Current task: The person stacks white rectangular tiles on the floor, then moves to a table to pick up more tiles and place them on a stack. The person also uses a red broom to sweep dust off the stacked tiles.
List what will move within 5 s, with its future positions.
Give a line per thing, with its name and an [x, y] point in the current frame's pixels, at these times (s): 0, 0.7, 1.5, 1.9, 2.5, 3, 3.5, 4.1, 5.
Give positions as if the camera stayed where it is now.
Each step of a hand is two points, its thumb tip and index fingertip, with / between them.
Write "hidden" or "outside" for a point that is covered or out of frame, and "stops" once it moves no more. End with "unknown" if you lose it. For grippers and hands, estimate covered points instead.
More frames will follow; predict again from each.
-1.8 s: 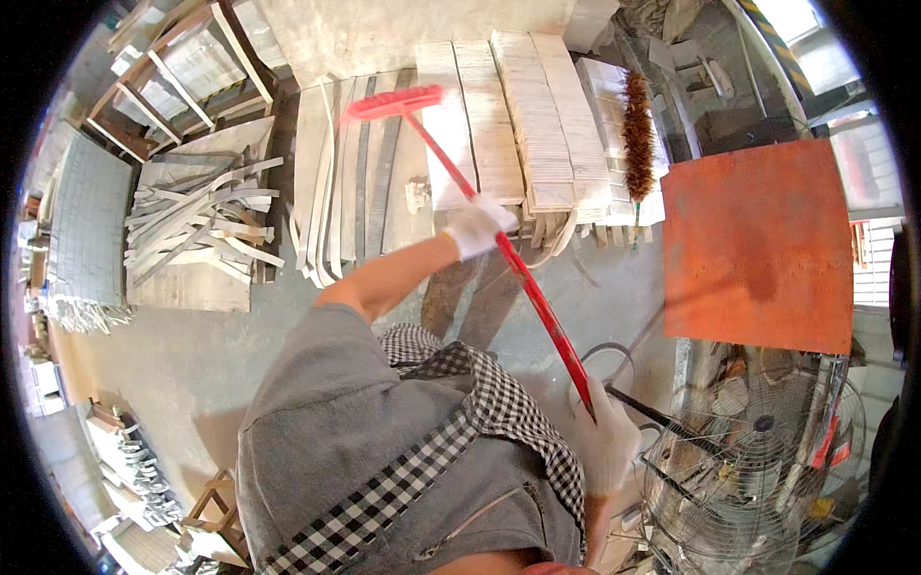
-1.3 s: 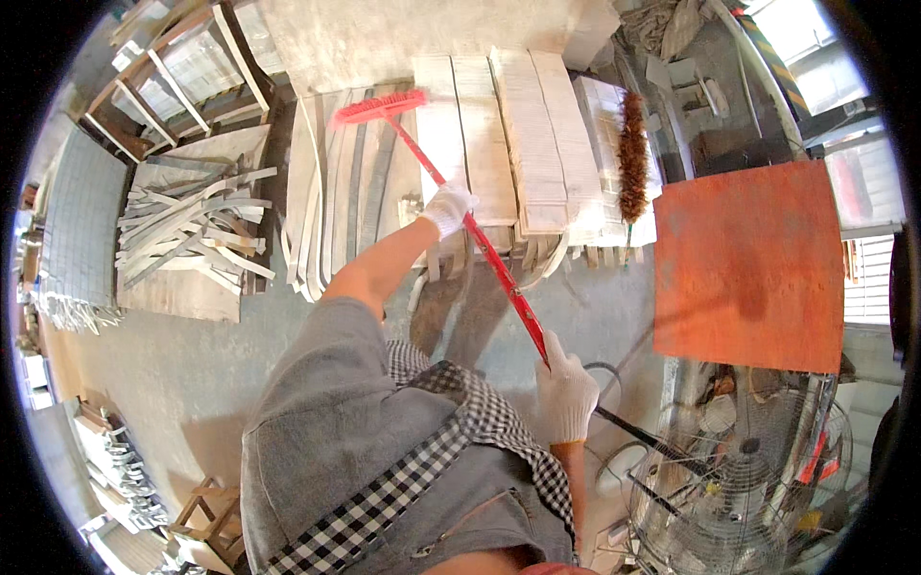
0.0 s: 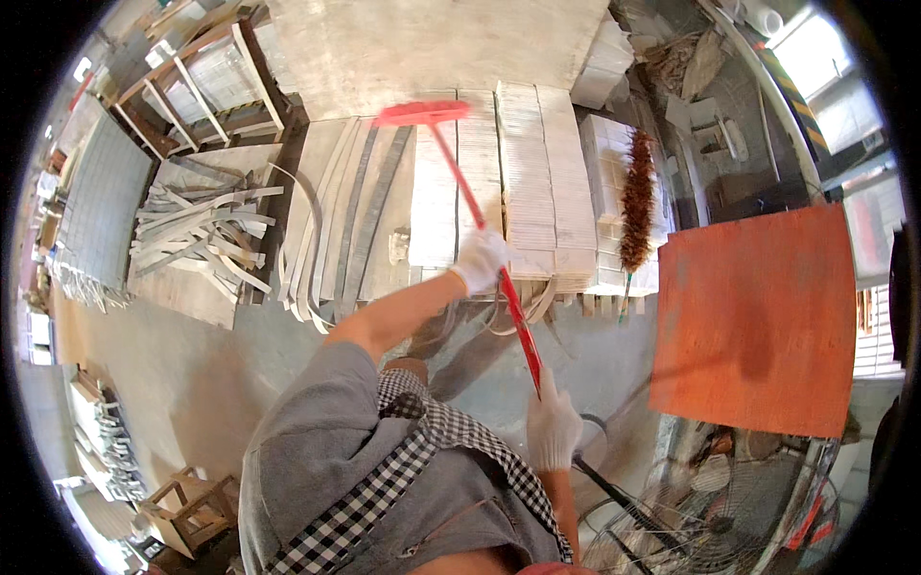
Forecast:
red broom: [485, 241] [499, 183] [443, 168] [481, 166] [484, 179] [461, 179] [476, 262] [472, 333] [431, 461]
left hand: [498, 257]/[498, 259] [498, 209]/[503, 209] [459, 192]/[460, 192] [501, 208]/[499, 206] [503, 214]/[502, 214] [473, 209]/[480, 202] [499, 323]/[497, 318] [496, 372]/[493, 368] [453, 477]/[449, 469]
right hand: [535, 391]/[546, 363] [547, 323]/[557, 291] [499, 280]/[503, 252] [519, 312]/[531, 278] [516, 338]/[534, 306] [504, 318]/[519, 286] [519, 470]/[541, 436] [475, 540]/[503, 517] outside

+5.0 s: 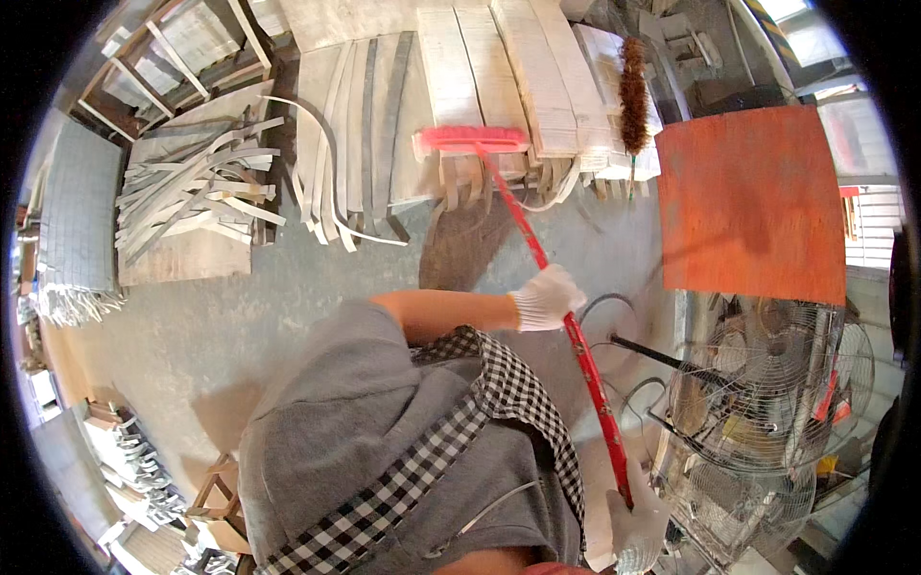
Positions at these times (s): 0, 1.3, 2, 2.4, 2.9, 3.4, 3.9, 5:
red broom: [554, 285] [658, 248] [658, 145] [671, 117] [685, 101] [656, 61] [646, 32] [586, 1]
left hand: [562, 314]/[558, 305] [642, 264]/[644, 260] [641, 203]/[638, 197] [644, 177]/[643, 172] [633, 149]/[636, 143] [618, 124]/[617, 118] [622, 76]/[622, 75] [561, 51]/[562, 49]
right hand: [617, 497]/[632, 460] [660, 446]/[685, 413] [685, 347]/[698, 323] [719, 334]/[733, 299] [733, 273]/[739, 247] [726, 207]/[727, 185] [699, 150]/[701, 130] [667, 114]/[664, 95]

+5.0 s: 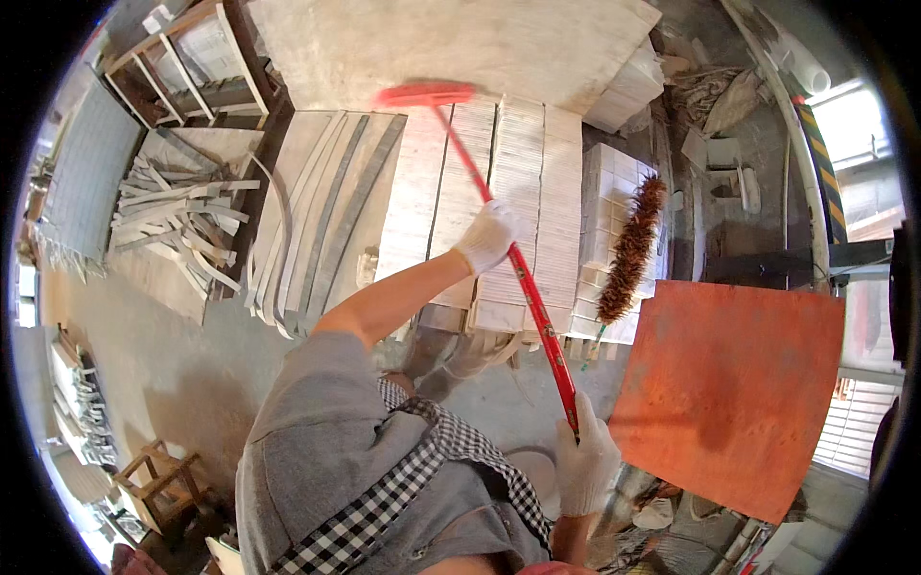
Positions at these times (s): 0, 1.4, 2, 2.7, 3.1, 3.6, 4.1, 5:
red broom: [507, 239] [452, 444] [324, 521] [212, 283] [228, 256] [229, 266] stops
metal pedestal fan: [640, 558] [640, 558] [640, 558] [640, 558] [640, 558] [640, 558] [640, 558] outside
left hand: [514, 238]/[517, 236] [504, 452]/[499, 445] [390, 520]/[388, 514] [240, 301]/[239, 299] [262, 302]/[266, 283] [321, 330]/[330, 312] [343, 409]/[348, 393] [438, 511]/[439, 497]
right hand: [567, 423]/[584, 392] outside outside [280, 414]/[293, 382] [341, 398]/[353, 387] [368, 465]/[379, 459] [405, 548]/[413, 543] outside

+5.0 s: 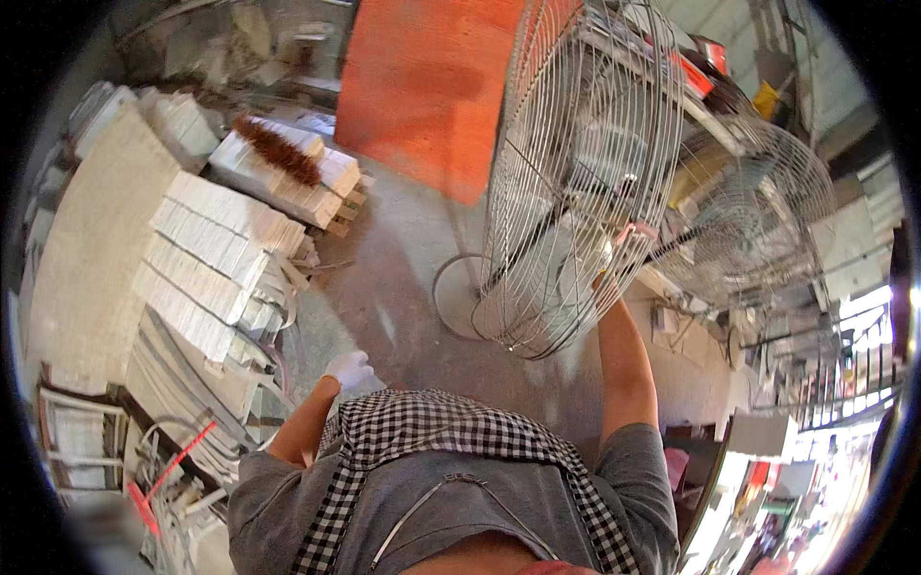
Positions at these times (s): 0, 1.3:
metal pedestal fan: [576, 180] [486, 164]
left hand: [371, 372]/[363, 367] [424, 463]/[415, 466]
right hand: [590, 236]/[591, 234] [521, 199]/[521, 192]

